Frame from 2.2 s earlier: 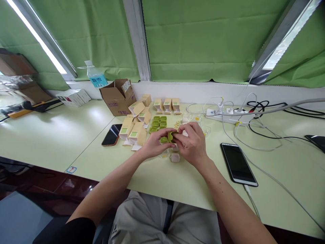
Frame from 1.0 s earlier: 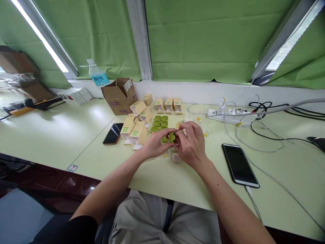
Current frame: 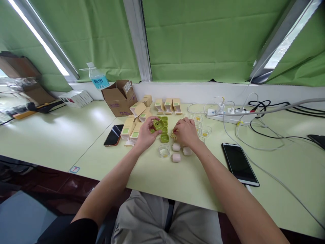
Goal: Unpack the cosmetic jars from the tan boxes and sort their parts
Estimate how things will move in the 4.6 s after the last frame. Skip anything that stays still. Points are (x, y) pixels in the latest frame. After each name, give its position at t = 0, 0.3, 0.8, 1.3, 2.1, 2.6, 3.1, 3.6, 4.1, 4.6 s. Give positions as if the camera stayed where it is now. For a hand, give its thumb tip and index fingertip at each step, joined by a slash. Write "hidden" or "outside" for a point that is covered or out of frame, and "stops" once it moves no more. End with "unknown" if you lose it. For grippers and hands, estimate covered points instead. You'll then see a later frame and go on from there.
green square lid: (158, 125) (154, 128) (154, 140) (154, 139) (154, 139) (154, 139) (154, 139) hidden hidden hidden
tan product box: (145, 101) (145, 101) (145, 101) (145, 101) hidden hidden (178, 114) (180, 129) (178, 131) (175, 132)
left hand: (162, 131)/(159, 120) (154, 133)/(155, 124) (155, 143)/(157, 136) (148, 121)/(150, 117) (151, 102)/(144, 96) (152, 98)/(147, 89) (177, 111)/(173, 107) (177, 133)/(178, 118) (171, 132)/(174, 119) (167, 136)/(174, 123)
right hand: (177, 131)/(175, 133) (190, 132)/(187, 133) (190, 134)/(187, 135) (190, 136)/(184, 136) (186, 139)/(182, 143) (186, 138)/(182, 142) (177, 129)/(182, 112) (182, 135)/(180, 122) (182, 136)/(179, 123) (184, 136)/(175, 126)

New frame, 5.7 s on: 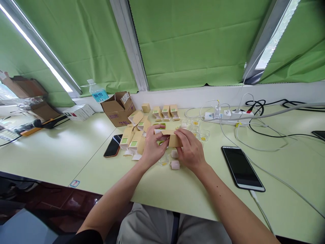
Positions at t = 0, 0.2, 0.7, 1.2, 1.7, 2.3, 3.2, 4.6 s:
tan product box: (174, 139) (179, 138) (191, 130) (189, 133) (186, 142) (189, 134) (184, 132) (183, 132)
green square lid: hidden (167, 136) (146, 126) (158, 130) (158, 130) (154, 128) (148, 154) (164, 158)
pale pink puff: hidden hidden (152, 123) (163, 130) (163, 130) (158, 127) hidden hidden
left hand: (168, 138)/(170, 138) (164, 132)/(162, 135) (147, 123)/(147, 127) (155, 128)/(153, 133) (154, 128)/(152, 132) (149, 125)/(148, 129) (148, 152)/(145, 153) (161, 154)/(164, 157)
right hand: (181, 142)/(174, 131) (182, 140)/(178, 129) (188, 135)/(193, 123) (186, 139)/(193, 125) (188, 148)/(189, 134) (187, 140)/(195, 127) (183, 133)/(185, 126) (183, 134)/(184, 127)

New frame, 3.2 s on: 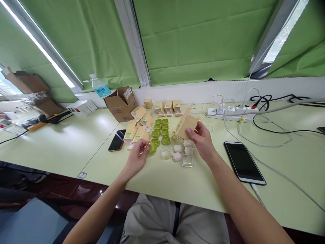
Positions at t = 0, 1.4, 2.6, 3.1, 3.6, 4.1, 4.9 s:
tan product box: (187, 127) (187, 127) (186, 123) (184, 124) (187, 123) (187, 125) (167, 99)
green square lid: (152, 148) (167, 152) hidden hidden hidden hidden (166, 151)
left hand: (151, 146)/(149, 147) (164, 149)/(167, 151) (179, 137)/(177, 124) (182, 139)/(176, 126) (181, 136)/(174, 125) (183, 139)/(174, 126) (169, 100)/(166, 102)
right hand: (186, 128)/(188, 121) (187, 128)/(187, 122) (185, 131)/(183, 121) (182, 134)/(183, 123) (189, 125)/(185, 125) stops

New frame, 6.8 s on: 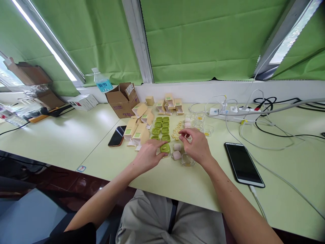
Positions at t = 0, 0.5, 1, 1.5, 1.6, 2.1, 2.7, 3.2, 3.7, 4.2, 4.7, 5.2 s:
green square lid: (165, 148) (163, 143) (157, 136) (168, 135) (168, 136) (169, 134) (170, 132) (158, 121) (159, 120) (170, 130) (172, 138) (171, 137)
pale pink puff: hidden hidden (161, 137) (175, 136) (174, 136) (173, 136) (176, 130) (177, 117) (172, 118) stops
small yellow ring handle: (162, 143) (160, 141) (153, 132) hidden hidden hidden hidden hidden hidden hidden hidden hidden
left hand: (168, 153)/(170, 142) (166, 145)/(166, 138) (158, 132)/(161, 133) (174, 130)/(179, 125) (175, 134)/(180, 127) (169, 131)/(176, 131) (176, 133)/(177, 127) (163, 123)/(157, 116) (165, 124)/(159, 116) (174, 139)/(173, 125) (178, 150)/(178, 132) (178, 148)/(179, 131)
right hand: (182, 137)/(179, 135) (177, 142)/(173, 137) (172, 144)/(168, 137) (177, 136)/(170, 131) (176, 137)/(170, 132) (174, 139)/(168, 132) (176, 132)/(176, 126) (179, 119)/(176, 114) (177, 121)/(170, 115) (181, 133)/(172, 132) (179, 137)/(174, 141) (178, 137)/(173, 138)

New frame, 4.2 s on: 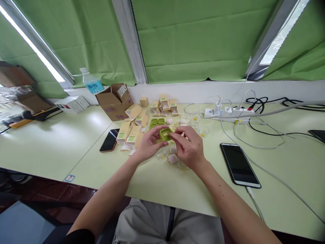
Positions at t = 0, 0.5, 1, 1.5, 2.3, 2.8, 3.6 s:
green square lid: (165, 134) (167, 142) (167, 141) (166, 140) (154, 125) (152, 125) (148, 154)
small yellow ring handle: hidden hidden hidden (171, 138) (169, 126) hidden hidden
left hand: (170, 143)/(169, 128) (174, 154)/(174, 135) (174, 152)/(174, 134) (171, 148)/(172, 133) (161, 131)/(155, 119) (160, 131)/(151, 119) (148, 157)/(150, 148)
right hand: (177, 137)/(168, 136) (175, 141)/(170, 145) (174, 140)/(169, 142) (177, 137)/(175, 141) (173, 129)/(171, 130) (186, 129)/(183, 131) (194, 142)/(192, 143)

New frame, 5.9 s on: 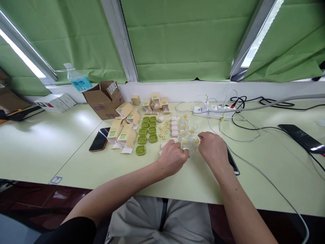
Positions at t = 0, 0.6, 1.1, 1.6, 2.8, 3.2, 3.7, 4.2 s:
tan product box: (136, 100) (136, 100) (137, 100) (138, 100) (164, 131) (160, 132) (158, 138) (158, 139)
left hand: (187, 154)/(182, 157) (138, 105)/(136, 100) unknown
right hand: (207, 140)/(200, 142) (138, 181)/(149, 181) (141, 177)/(151, 180) (141, 174)/(152, 177) (161, 136)/(167, 111) (166, 137)/(160, 122) (167, 144)/(157, 130) (167, 145)/(157, 132)

